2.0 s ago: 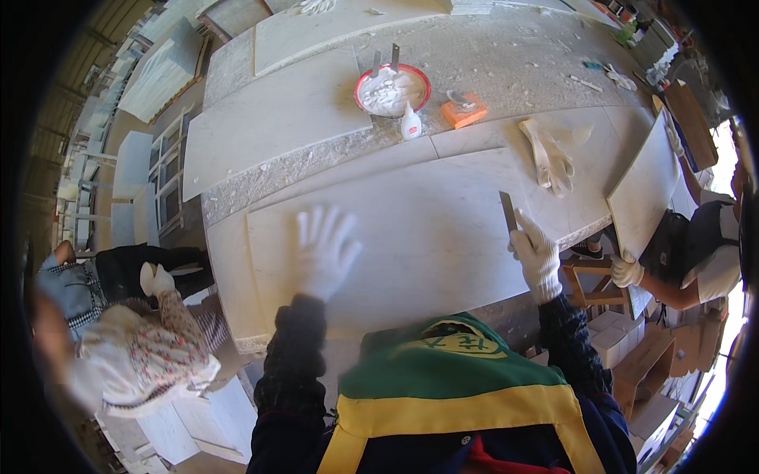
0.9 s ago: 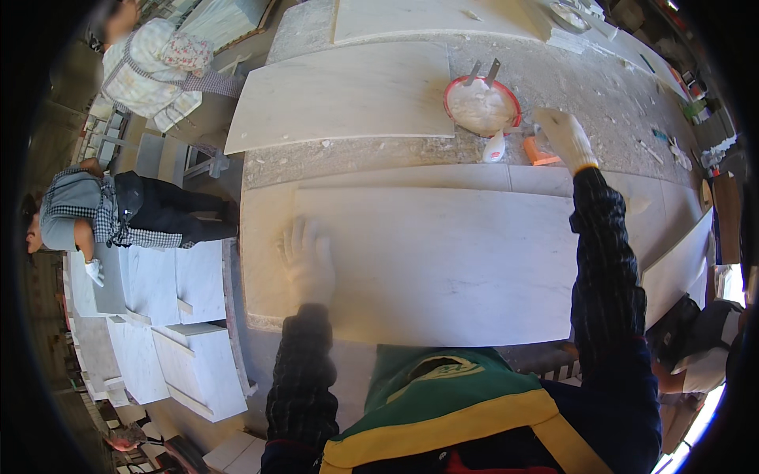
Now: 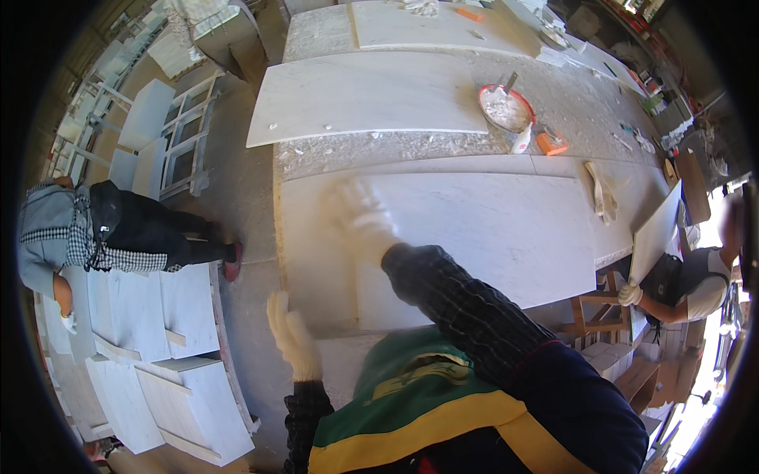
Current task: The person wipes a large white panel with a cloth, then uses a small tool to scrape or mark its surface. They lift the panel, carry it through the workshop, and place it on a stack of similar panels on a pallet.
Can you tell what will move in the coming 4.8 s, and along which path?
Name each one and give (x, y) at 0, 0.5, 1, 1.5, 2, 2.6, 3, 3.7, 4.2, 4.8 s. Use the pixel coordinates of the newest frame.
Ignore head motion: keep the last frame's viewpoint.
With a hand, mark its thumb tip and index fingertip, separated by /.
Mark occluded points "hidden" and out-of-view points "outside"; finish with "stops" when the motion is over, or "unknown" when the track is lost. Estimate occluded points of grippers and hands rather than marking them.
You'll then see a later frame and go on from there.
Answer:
left hand: (292, 316)/(283, 296) (342, 295)/(335, 272) (304, 286)/(297, 267) (313, 303)/(305, 285) (345, 296)/(339, 278) (367, 290)/(358, 272) (364, 289)/(354, 271) (361, 291)/(352, 272) (379, 294)/(373, 276) (362, 215)/(352, 198)
right hand: (334, 229)/(336, 194) (495, 272)/(511, 245) (571, 296)/(586, 282) (385, 282)/(379, 251) (402, 336)/(384, 314) (554, 318)/(553, 317) (544, 309)/(540, 303) (580, 268)/(578, 270) (580, 271)/(579, 272) (552, 258)/(562, 246)

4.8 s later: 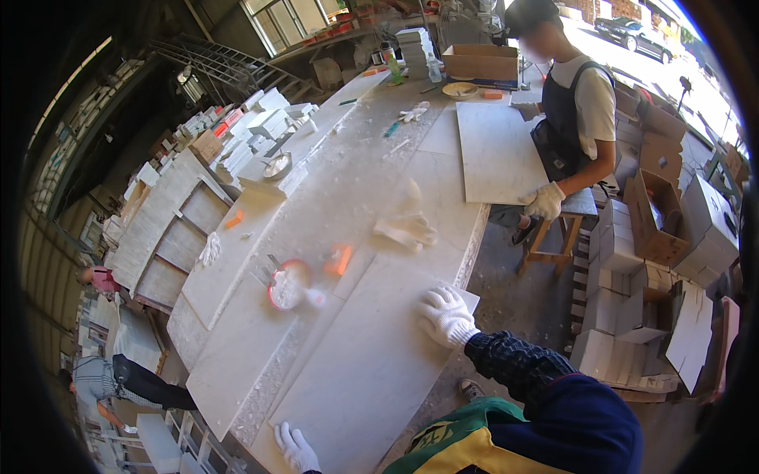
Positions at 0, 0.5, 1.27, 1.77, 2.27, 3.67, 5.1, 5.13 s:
white marble panel: (368, 367) (368, 367) (373, 364) (374, 362) (372, 354) (377, 361) (387, 365) (387, 365)
left hand: (295, 431)/(285, 425) (295, 432)/(278, 425) (264, 441)/(266, 430) (259, 440)/(257, 432) (255, 423)/(262, 417) (259, 411)/(273, 407) (263, 406)/(278, 401) (263, 406)/(278, 401)
right hand: (425, 322)/(420, 307) (428, 321)/(423, 308) (430, 320)/(425, 313) (429, 320)/(426, 312) (429, 318)/(426, 310) (502, 373)/(503, 369) (494, 405)/(491, 399) (492, 406)/(489, 400)

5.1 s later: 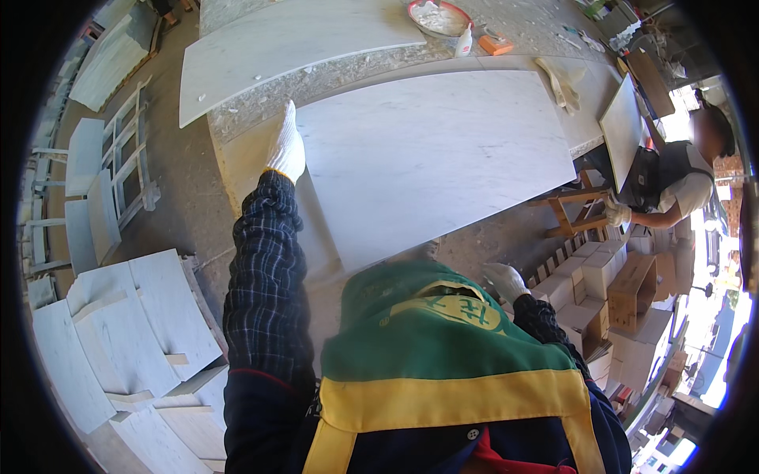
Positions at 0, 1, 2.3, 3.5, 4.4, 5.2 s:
white marble panel: (436, 160) (433, 162) (439, 167) (336, 412) (254, 445) (237, 460)
left hand: (285, 103)/(293, 114) (253, 119)/(280, 127) (241, 153)/(253, 162) outside outside outside
right hand: (485, 275)/(482, 268) (570, 202)/(553, 197) (561, 175)/(545, 171) (296, 283)/(307, 277) (191, 350)/(196, 349) (185, 393)/(191, 396)

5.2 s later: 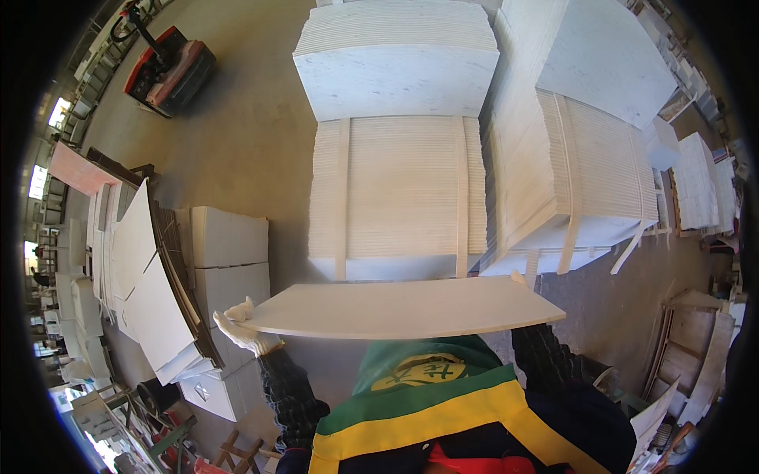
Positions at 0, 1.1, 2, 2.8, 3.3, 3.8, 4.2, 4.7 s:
white marble panel: (403, 308) (402, 258) (397, 143) (399, 128) (405, 82) stops
left hand: (215, 312)/(235, 323) (290, 277)/(299, 273) (309, 154)/(313, 153) (317, 127)/(317, 128) (366, 99)/(368, 100) (337, 364)/(339, 359) (331, 333)/(330, 337) (516, 303)/(511, 292)
right hand: (513, 277)/(504, 282) (487, 276)/(477, 274) (482, 146)/(480, 141) (478, 123)/(475, 123) (463, 109)/(460, 107) (480, 348)/(482, 346) (484, 334)/(483, 327) (573, 360)/(572, 356)

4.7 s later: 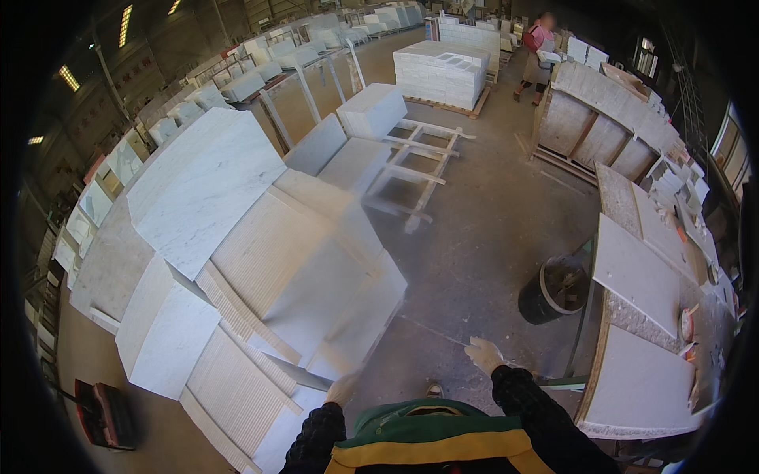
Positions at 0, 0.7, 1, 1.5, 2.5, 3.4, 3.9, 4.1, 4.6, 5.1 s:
white marble panel: (387, 115) (387, 115) (387, 115) (387, 115) (387, 115) (387, 115) (386, 116) (386, 115) (397, 121) (430, 124)
left hand: (357, 383)/(355, 377) (403, 292)/(402, 293) (450, 210)/(448, 214) (444, 214)/(446, 212) (420, 139)/(419, 143) (363, 122)/(357, 135) (356, 124)/(351, 135) (358, 124)/(353, 133) (366, 140)/(364, 146) (407, 146)/(409, 151)
right hand: (461, 349)/(463, 343) (522, 302)/(521, 303) (531, 303)/(528, 308) (535, 172)/(533, 172) (497, 132)/(497, 136) (400, 93)/(402, 96) (396, 92)/(398, 95) (397, 92)/(399, 94) (414, 93)/(409, 99) (442, 94)/(440, 96)

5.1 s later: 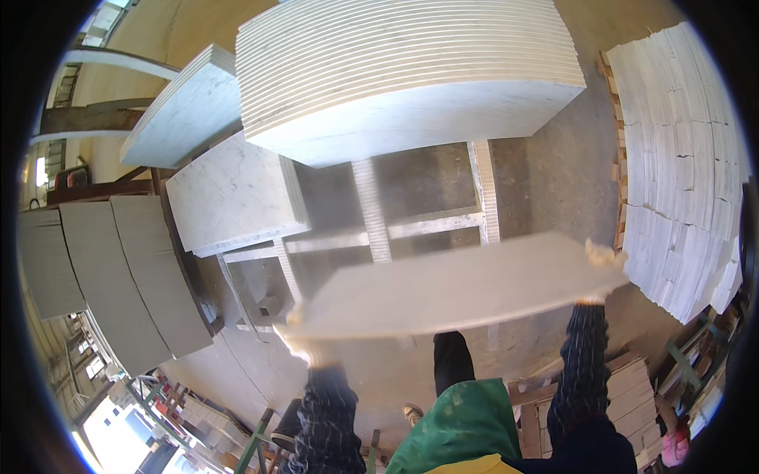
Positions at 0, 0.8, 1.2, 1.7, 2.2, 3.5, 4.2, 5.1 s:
white marble panel: (451, 288) (379, 388) (325, 440) (300, 446) (254, 450) (180, 449) (189, 451) (171, 406)
left hand: (280, 313)/(296, 304) (266, 408)/(292, 396) (300, 466)/(317, 451) outside/(340, 473) outside outside/(235, 470) outside/(218, 470) (201, 439)/(206, 436)
right hand: (621, 254)/(608, 255) (502, 358)/(511, 322) (274, 448)/(302, 407) (216, 425)/(224, 400) (176, 403)/(186, 395) (139, 443)/(142, 441) (159, 442)/(162, 443) (142, 388)/(144, 388)

